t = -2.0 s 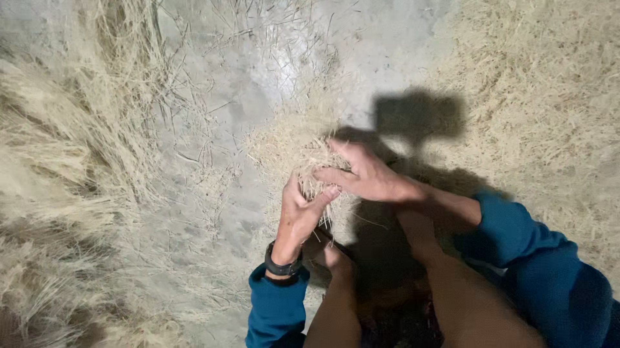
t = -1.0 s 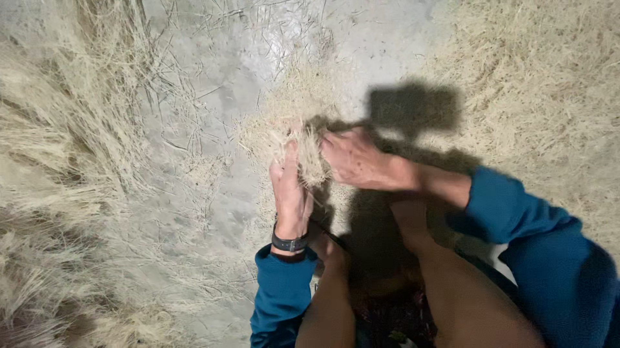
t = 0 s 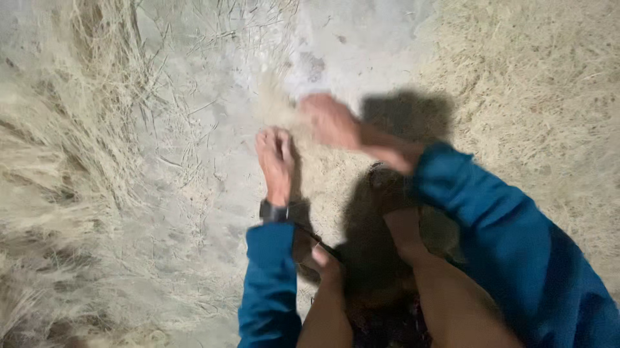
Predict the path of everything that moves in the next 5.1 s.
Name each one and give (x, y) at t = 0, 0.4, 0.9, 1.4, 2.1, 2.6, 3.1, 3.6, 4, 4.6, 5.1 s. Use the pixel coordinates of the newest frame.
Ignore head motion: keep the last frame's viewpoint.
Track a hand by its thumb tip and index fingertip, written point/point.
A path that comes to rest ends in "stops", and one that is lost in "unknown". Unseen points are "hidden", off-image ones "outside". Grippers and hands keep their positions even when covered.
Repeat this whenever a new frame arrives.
small heap of straw and chaff: (305, 140) (308, 158) (307, 173) (307, 175) (287, 136) (287, 136) (281, 136) (279, 130) (279, 113) (275, 128) (272, 130)
left hand: (283, 145)/(290, 149) (268, 109)/(209, 93) (304, 184)/(283, 155) (332, 229)/(307, 200) (284, 292)/(244, 285) (271, 253)/(243, 242) (269, 207)/(238, 196) (283, 190)/(262, 167) (267, 148)/(243, 114) (256, 131)/(237, 110) (279, 174)/(250, 158)
right hand: (315, 112)/(309, 112) (280, 43)/outside (306, 174)/(302, 149) (333, 194)/(326, 180) (368, 272)/(359, 265) (318, 206)/(306, 194) (317, 182)/(315, 166) (315, 172)/(311, 137) (290, 138)/(285, 99) (239, 112)/(243, 97) (285, 178)/(270, 147)

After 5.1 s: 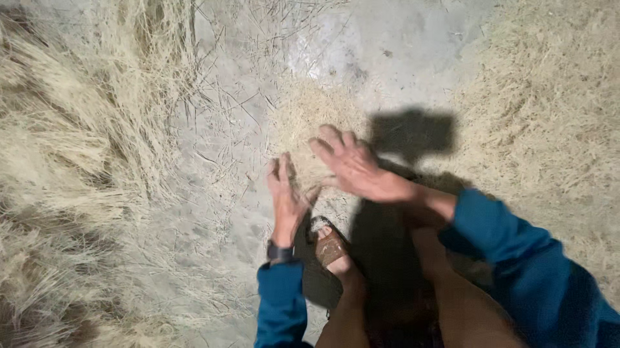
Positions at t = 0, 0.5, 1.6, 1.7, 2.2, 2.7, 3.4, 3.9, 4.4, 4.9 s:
small heap of straw and chaff: (310, 135) (319, 147) (349, 195) (348, 200) (349, 189) (347, 181) (345, 195) (349, 174) (349, 177) (359, 178)
left hand: (319, 179)/(291, 160) (334, 216)/(319, 198) (364, 217)/(351, 205) (360, 217)/(354, 207) (349, 216)/(345, 207) (378, 179)/(348, 178) (368, 189)/(366, 194) (351, 183)/(351, 173) (358, 166)/(372, 163) (396, 207)/(398, 186)
right hand: (324, 183)/(314, 152) (334, 206)/(334, 195) (358, 210)/(340, 191) (354, 205)/(339, 187) (388, 217)/(375, 159) (366, 200)/(364, 170) (373, 199)/(369, 189) (368, 214)/(367, 147) (369, 192)/(369, 187) (377, 198)/(367, 182)

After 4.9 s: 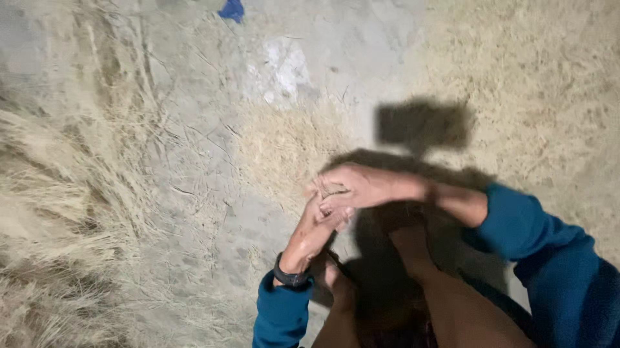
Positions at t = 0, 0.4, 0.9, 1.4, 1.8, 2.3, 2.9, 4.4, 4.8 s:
small heap of straw and chaff: (320, 191) (295, 170) (278, 151) (281, 146) (281, 151) (286, 169) (290, 173) (298, 197) (301, 204)
left hand: (350, 218)/(350, 197) (337, 227)/(340, 224) (268, 171)/(242, 167) (262, 123)/(235, 107) (285, 169)/(260, 138) (299, 203)/(299, 192) (321, 224)/(289, 203) (313, 229)/(297, 227) (317, 223)/(312, 214)
right hand: (319, 216)/(313, 200) (331, 249)/(315, 219) (295, 155)/(294, 117) (250, 129)/(246, 90) (289, 167)/(281, 134) (309, 195)/(300, 180) (326, 193)/(316, 181) (303, 240)/(295, 216) (298, 227)/(290, 187)

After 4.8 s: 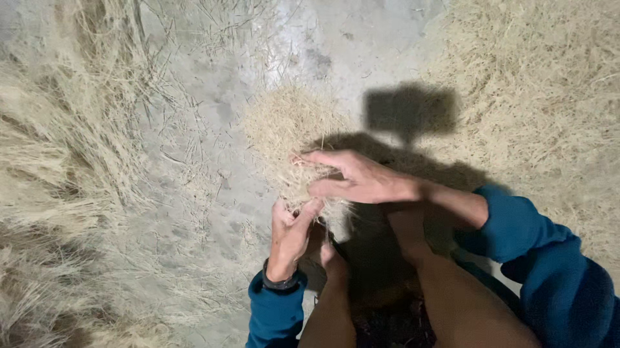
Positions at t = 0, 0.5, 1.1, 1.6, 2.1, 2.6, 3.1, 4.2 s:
small heap of straw and chaff: (312, 182) (326, 195) (319, 167) (305, 167) (313, 113) (319, 143) (299, 147) (297, 176)
left hand: (328, 203)/(322, 193) (332, 214)/(335, 200) (311, 176)/(310, 173) (290, 162)/(301, 154) (297, 78)/(257, 45) (325, 162)/(312, 121) (308, 189)/(308, 172) (321, 201)/(284, 177)
right hand: (311, 205)/(301, 162) (322, 227)/(305, 165) (326, 195)/(319, 179) (309, 196)/(298, 173) (343, 95)/(351, 78) (328, 163)/(330, 123) (319, 179)/(318, 166) (303, 240)/(298, 180)

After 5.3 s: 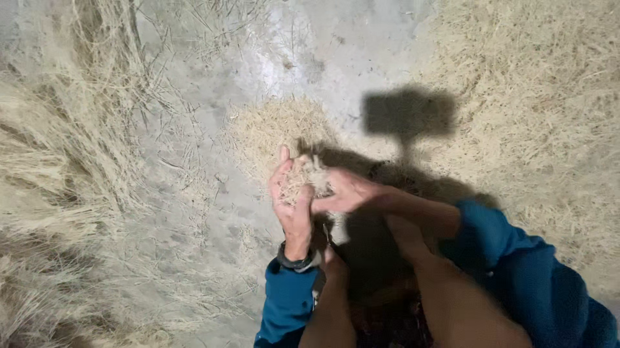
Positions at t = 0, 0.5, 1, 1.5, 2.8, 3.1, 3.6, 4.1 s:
small heap of straw and chaff: (305, 179) (312, 175) (296, 194) (290, 141) (294, 145) (294, 143) (301, 150) (299, 140)
left hand: (311, 185)/(284, 163) (304, 178)/(302, 163) (274, 175)/(281, 164) (277, 131)/(278, 134) (280, 149)/(244, 129) (295, 180)/(295, 180) (331, 209)/(325, 211) (289, 127)/(267, 108)
right hand: (311, 220)/(302, 193) (312, 201)/(310, 191) (306, 193)/(293, 190) (294, 144)/(290, 125) (285, 142)/(294, 107) (308, 178)/(305, 166) (327, 199)/(324, 192) (299, 142)/(303, 118)

